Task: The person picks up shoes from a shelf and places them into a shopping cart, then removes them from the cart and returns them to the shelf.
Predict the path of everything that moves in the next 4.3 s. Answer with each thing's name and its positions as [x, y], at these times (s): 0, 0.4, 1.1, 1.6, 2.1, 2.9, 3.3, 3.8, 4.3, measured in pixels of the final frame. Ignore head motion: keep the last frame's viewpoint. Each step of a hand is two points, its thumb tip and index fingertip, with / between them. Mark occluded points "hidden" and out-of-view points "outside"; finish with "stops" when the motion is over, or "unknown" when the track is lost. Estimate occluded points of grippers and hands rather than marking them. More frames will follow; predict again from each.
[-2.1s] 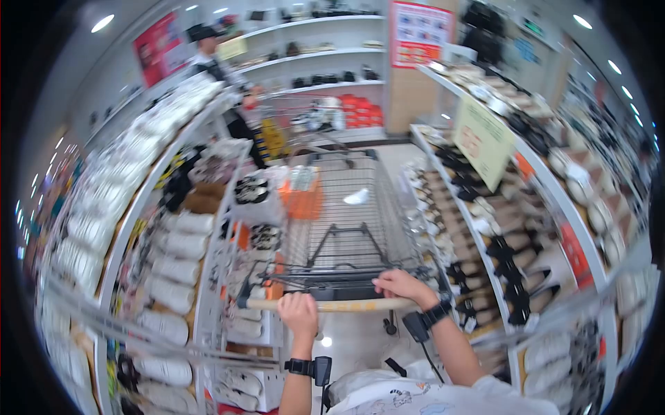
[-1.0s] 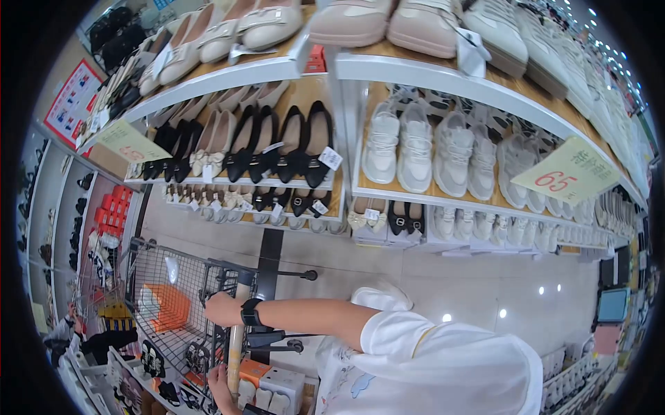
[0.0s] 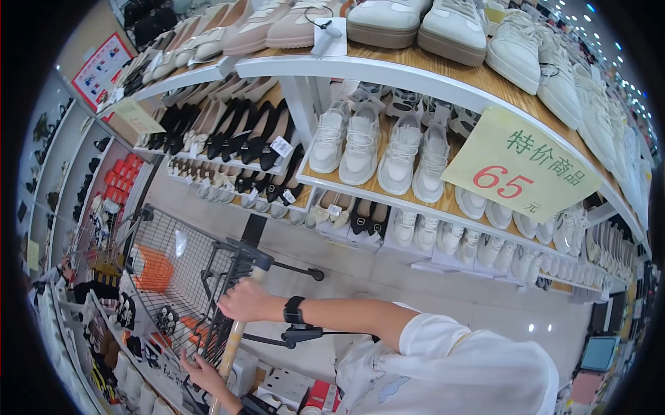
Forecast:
metal wire shopping cart: [189, 285] [200, 317] [255, 350] [316, 344] [366, 352] outside [480, 409] [512, 408] outside
left hand: [194, 355]/[183, 349] [216, 374]/[215, 370] [310, 397]/[287, 391] [380, 379]/[354, 372] [412, 380]/[389, 385] [455, 406]/[446, 411] [495, 404]/[478, 411] [514, 401]/[513, 407] [543, 393]/[540, 399]
right hand: [221, 305]/[235, 305] [246, 331]/[260, 330] [320, 364]/[315, 356] [363, 370]/[365, 361] [409, 377]/[406, 367] [477, 399]/[477, 394] [507, 401]/[506, 397] [538, 382]/[537, 384] [557, 378]/[560, 380]

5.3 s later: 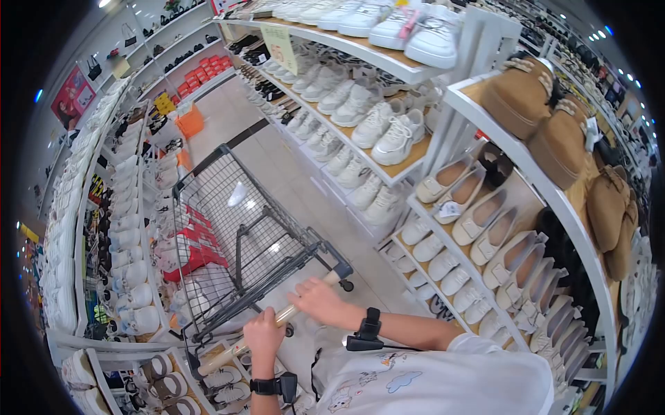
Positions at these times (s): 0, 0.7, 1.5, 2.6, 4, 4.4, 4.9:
metal wire shopping cart: [249, 249] [275, 278] [280, 288] [261, 293] [254, 312] [254, 308] [250, 313]
pair of cream buckle flats with tag: [449, 191] [449, 191] [450, 189] [359, 225] [324, 296] [315, 303] [306, 308]
left hand: [280, 321]/[273, 319] [350, 372]/[338, 356] [358, 388]/[351, 373] [347, 394]/[329, 392] [351, 400]/[346, 399] stops
right hand: [301, 304]/[297, 298] [365, 358]/[359, 348] [433, 201]/[442, 185] [366, 221]/[373, 229] [322, 304]/[323, 295] [316, 314]/[316, 306] [314, 304]/[316, 299]

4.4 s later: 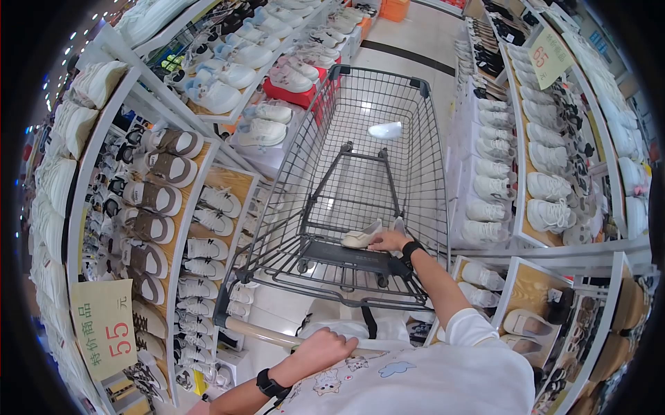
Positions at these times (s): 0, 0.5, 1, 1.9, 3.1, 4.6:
metal wire shopping cart: [355, 197] [355, 198] [361, 193] [361, 190] [353, 188] [349, 185]
pair of cream buckle flats with tag: [374, 238] [365, 234] [374, 236] [380, 231] [388, 238] [390, 242]
left hand: [344, 350]/[341, 347] [346, 356]/[345, 348] [323, 235]/[322, 225] [356, 230]/[354, 226] [380, 242]/[382, 232] [383, 234]/[384, 219]
right hand: [369, 248]/[371, 240] [377, 239]/[380, 236] [440, 203]/[446, 184] [433, 216]/[447, 196] [427, 214]/[438, 202] [422, 213]/[434, 204]

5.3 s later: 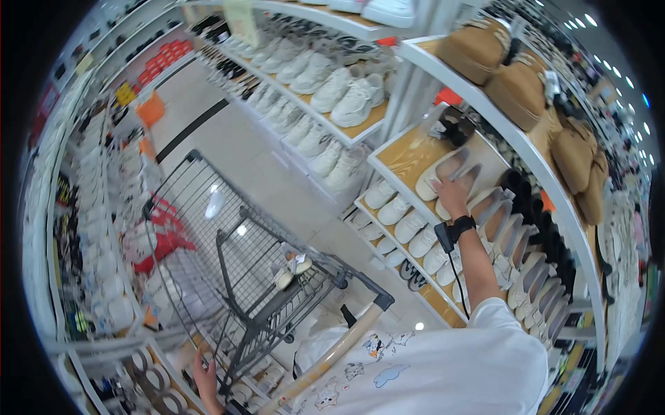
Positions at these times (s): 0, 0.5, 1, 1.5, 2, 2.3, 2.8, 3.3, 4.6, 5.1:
metal wire shopping cart: [244, 265] [242, 269] [243, 267] [242, 262] [242, 262] [242, 262] [242, 262] [242, 262] [242, 262] [248, 251]
pair of cream buckle flats: [449, 184] [432, 157] [231, 272] [275, 287] stops
left hand: [209, 363]/[194, 350] [216, 379]/[212, 375] [234, 376]/[228, 376] [236, 383]/[221, 375] unknown
right hand: [437, 181]/[443, 181] [433, 150]/[435, 156] [221, 272]/[234, 271] [274, 298]/[269, 290] [265, 294]/[266, 287] [258, 265]/[262, 259] [270, 224]/[272, 223] [275, 212]/[276, 211] [280, 218]/[278, 209] [432, 203]/[434, 195]

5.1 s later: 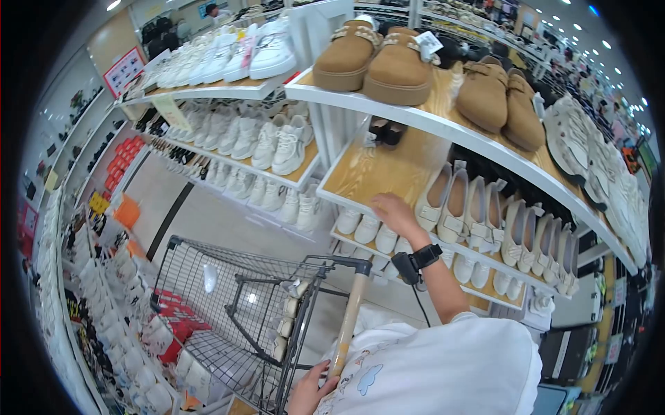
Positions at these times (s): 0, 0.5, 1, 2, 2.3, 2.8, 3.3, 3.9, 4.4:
pair of cream buckle flats: [283, 337] [283, 337] [283, 337] [274, 332] [270, 336] [263, 342] [273, 336] [287, 327] [289, 323]
pair of cream buckle flats: [443, 202] [442, 207] [419, 188] [288, 247] [220, 324] [237, 359] [222, 307] [230, 283] [229, 281]
left hand: [333, 380]/[322, 364] [335, 378]/[328, 368] [268, 378]/[263, 371] [286, 346]/[278, 341] [278, 347]/[275, 345] [225, 389]/[219, 385] [268, 348]/[269, 354] [278, 336]/[281, 339] [277, 329]/[280, 338]
right hand: [374, 209]/[375, 201] [430, 207]/[436, 204] [426, 181]/[431, 186] [314, 233]/[335, 245] [234, 306]/[253, 300] [238, 360]/[246, 353] [226, 294]/[238, 296] [241, 267]/[254, 276] [239, 268]/[253, 276]

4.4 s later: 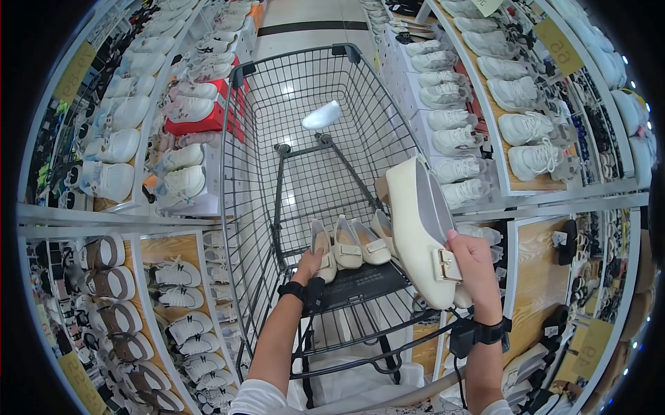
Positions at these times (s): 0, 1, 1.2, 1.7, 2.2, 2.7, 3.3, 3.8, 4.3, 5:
metal wire shopping cart: [320, 192] [320, 192] [320, 192] [320, 192] [320, 192] [320, 192] [320, 192] [320, 192] [320, 192] [327, 214]
pair of cream buckle flats: [424, 230] [285, 261] [284, 262] [281, 266] [285, 267] [280, 276] [285, 270] stops
pair of cream buckle flats: [525, 382] [525, 382] [525, 382] [525, 382] [525, 382] [525, 382] [525, 382] [525, 382] [529, 378] [552, 370]
left hand: [323, 248]/[310, 250] [346, 297]/[348, 288] [344, 300]/[345, 286] [335, 291]/[335, 284] [336, 290]/[335, 283] [327, 304]/[318, 301] [306, 289]/[303, 277] [347, 299]/[354, 280] [445, 399]/[458, 379] outside/[356, 414]
right hand: [452, 232]/[449, 258] [275, 260]/[286, 258] [273, 273]/[284, 269] [281, 271]/[278, 255] [277, 273]/[282, 269] [293, 241]/[299, 234] [483, 323]/[485, 302] [481, 356]/[480, 351] [521, 374]/[523, 373] [561, 371]/[541, 381]

